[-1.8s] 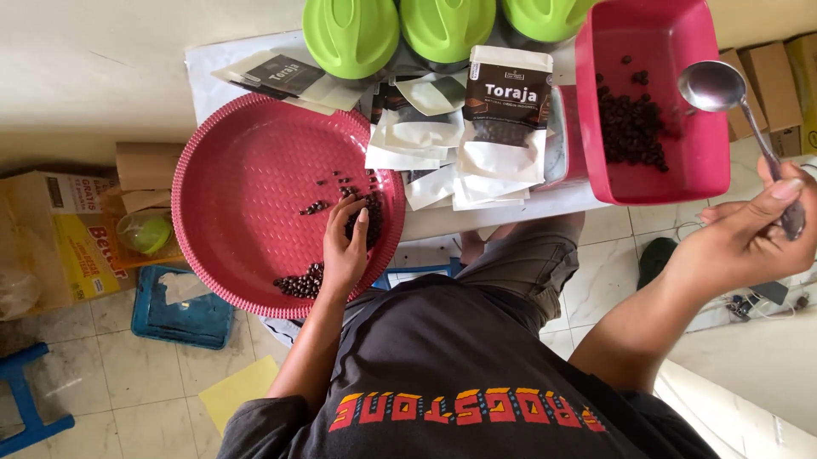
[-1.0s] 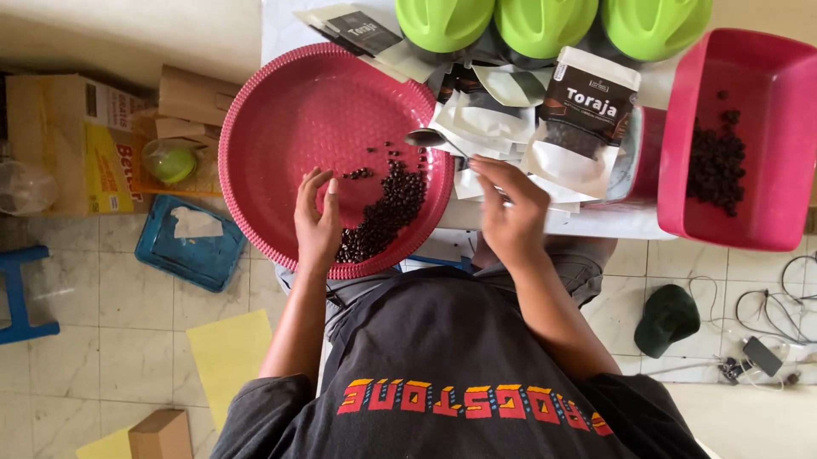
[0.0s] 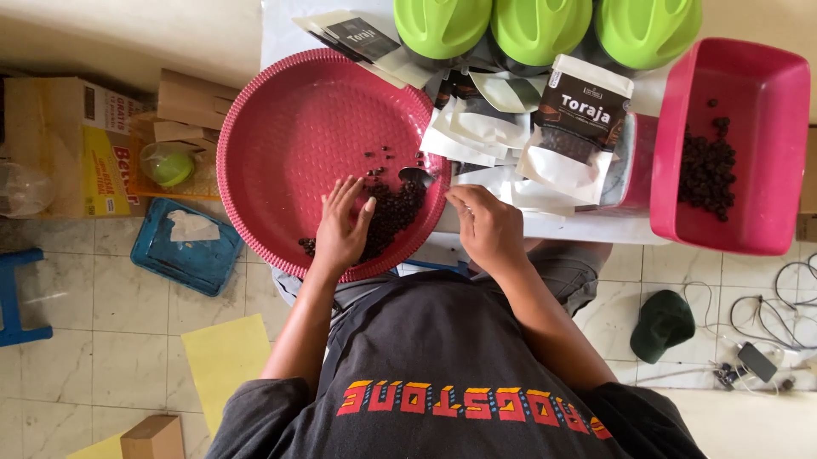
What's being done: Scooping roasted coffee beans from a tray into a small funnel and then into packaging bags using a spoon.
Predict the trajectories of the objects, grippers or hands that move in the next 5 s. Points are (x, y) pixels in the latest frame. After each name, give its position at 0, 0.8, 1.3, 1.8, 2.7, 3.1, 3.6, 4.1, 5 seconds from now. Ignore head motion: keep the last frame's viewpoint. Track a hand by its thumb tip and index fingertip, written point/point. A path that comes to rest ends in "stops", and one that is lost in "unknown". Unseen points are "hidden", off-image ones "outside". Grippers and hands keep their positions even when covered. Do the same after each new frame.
metal spoon: (437, 184) (427, 196) (440, 181) (440, 171) (450, 170) (459, 178) (524, 197) (744, 204) (611, 190)
left hand: (375, 203)/(364, 179) (324, 197)/(338, 158) (321, 192)/(336, 159) (324, 192)/(337, 159) (330, 191)/(345, 162) (336, 190)/(350, 165) (373, 177)/(376, 156) (400, 183)/(397, 163) (392, 194)/(396, 179)
right hand: (455, 196)/(449, 197) (467, 184)/(454, 195) (486, 177)/(470, 187) (489, 178)/(473, 183) (499, 178)/(483, 184) (514, 175)/(495, 183) (615, 201)/(614, 205) outside (671, 224)/(646, 230)

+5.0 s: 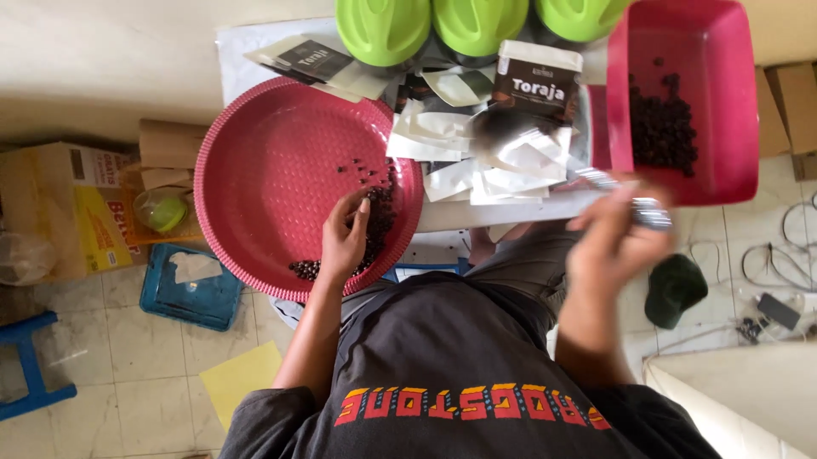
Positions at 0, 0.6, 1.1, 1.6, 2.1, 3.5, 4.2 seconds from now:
metal spoon: (568, 163) (413, 190) (410, 183) (393, 172) (354, 167) stops
left hand: (365, 202)/(369, 188) (368, 213)/(368, 201) (369, 205)/(370, 193) (365, 197)/(366, 185) (357, 188)/(361, 177) (321, 195)/(327, 183) (329, 199)/(334, 185)
right hand: (628, 186)/(608, 196) (460, 182)/(448, 184) (441, 188)/(435, 188) (448, 193)/(449, 178) (402, 92)/(408, 54) (334, 105)/(331, 66) (360, 86)/(359, 79)

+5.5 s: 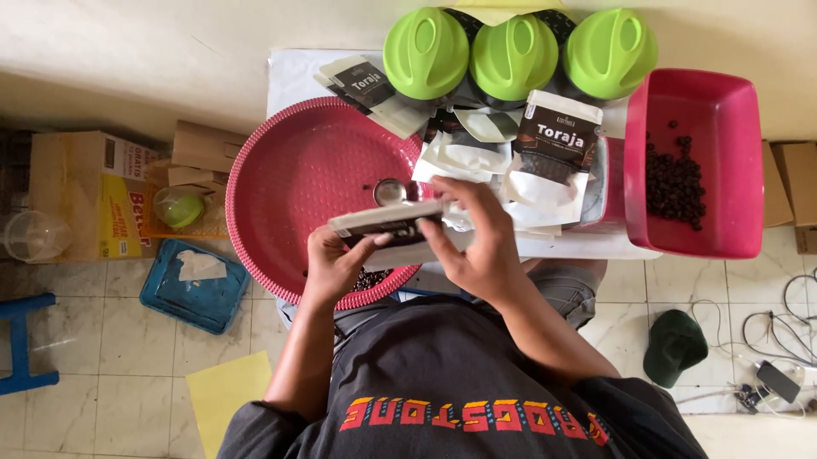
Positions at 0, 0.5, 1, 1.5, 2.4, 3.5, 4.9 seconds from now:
black and white Toraja coffee pouch: (388, 226) (396, 206) (398, 184) (406, 193) (404, 198) (400, 201) (397, 201)
left hand: (394, 237)/(387, 226) (398, 233)/(367, 183) (377, 229)/(399, 232) (379, 225)/(414, 236) (382, 228)/(414, 222) (383, 227)/(413, 212) (380, 230)/(405, 219)
right hand: (423, 220)/(431, 184) (420, 223)/(415, 226) (389, 278)/(389, 230) (394, 247)/(404, 202) (393, 243)/(401, 206) (391, 243)/(397, 209) (387, 254)/(391, 210)

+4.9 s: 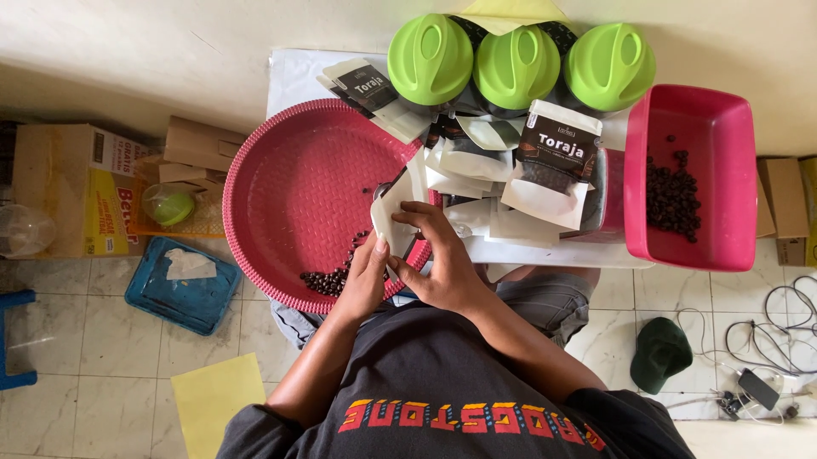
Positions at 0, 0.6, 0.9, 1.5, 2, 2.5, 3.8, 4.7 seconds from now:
black and white Toraja coffee pouch: (400, 207) (399, 206) (398, 204) (397, 203) (397, 203) (398, 203) (408, 197) (414, 195)
left hand: (380, 235)/(405, 224) (380, 236)/(407, 225) (382, 236)/(410, 228) (384, 240)/(412, 229) (396, 241)/(421, 225) (403, 242)/(416, 228) (411, 235)/(424, 227) (413, 227)/(419, 215)
right hand: (389, 259)/(393, 215) (390, 261)/(393, 216) (392, 259)/(391, 215) (395, 258)/(393, 211) (403, 256)/(394, 212) (401, 263)/(394, 212) (409, 242)/(411, 243) (424, 237)/(430, 250)

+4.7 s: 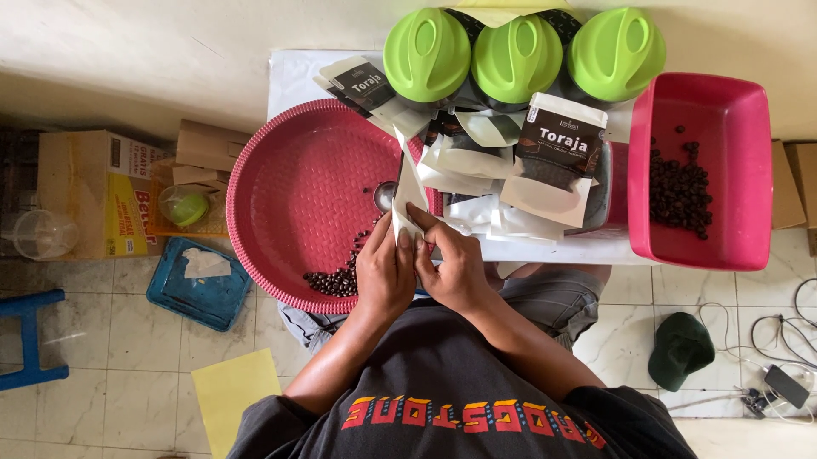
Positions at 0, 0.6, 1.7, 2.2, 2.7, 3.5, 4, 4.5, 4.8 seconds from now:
black and white Toraja coffee pouch: (408, 196) (409, 197) (372, 207) (376, 207) (369, 217) (372, 211) (373, 216) stops
left hand: (407, 229)/(415, 216) (412, 232)/(408, 208) (325, 209)/(379, 196) (351, 218)/(389, 196) (358, 221)/(386, 199) (364, 225)/(388, 201) (371, 225)/(385, 196) (371, 226)/(392, 201) (372, 224)/(392, 199)
right hand: (420, 239)/(426, 252) (421, 236)/(424, 249) (387, 267)/(395, 270) (400, 257)/(394, 246) (414, 243)/(404, 237) stops

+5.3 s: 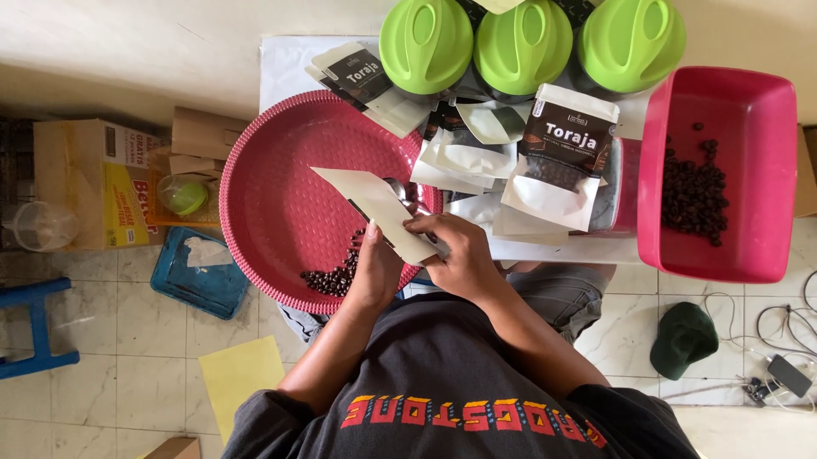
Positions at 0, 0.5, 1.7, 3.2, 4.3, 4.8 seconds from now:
black and white Toraja coffee pouch: (379, 212) (373, 193) (362, 191) (410, 219) (438, 237) (437, 241)
left hand: (373, 221)/(385, 191) (375, 205)/(374, 177) (356, 198)/(377, 173) (370, 203)/(321, 170) (457, 279)/(420, 187) (457, 287)/(420, 194)
right hand: (408, 243)/(405, 229) (410, 226)/(406, 208) (736, 270)/(681, 292) (435, 266)/(440, 264) (816, 228)/outside (809, 216)/(810, 205)

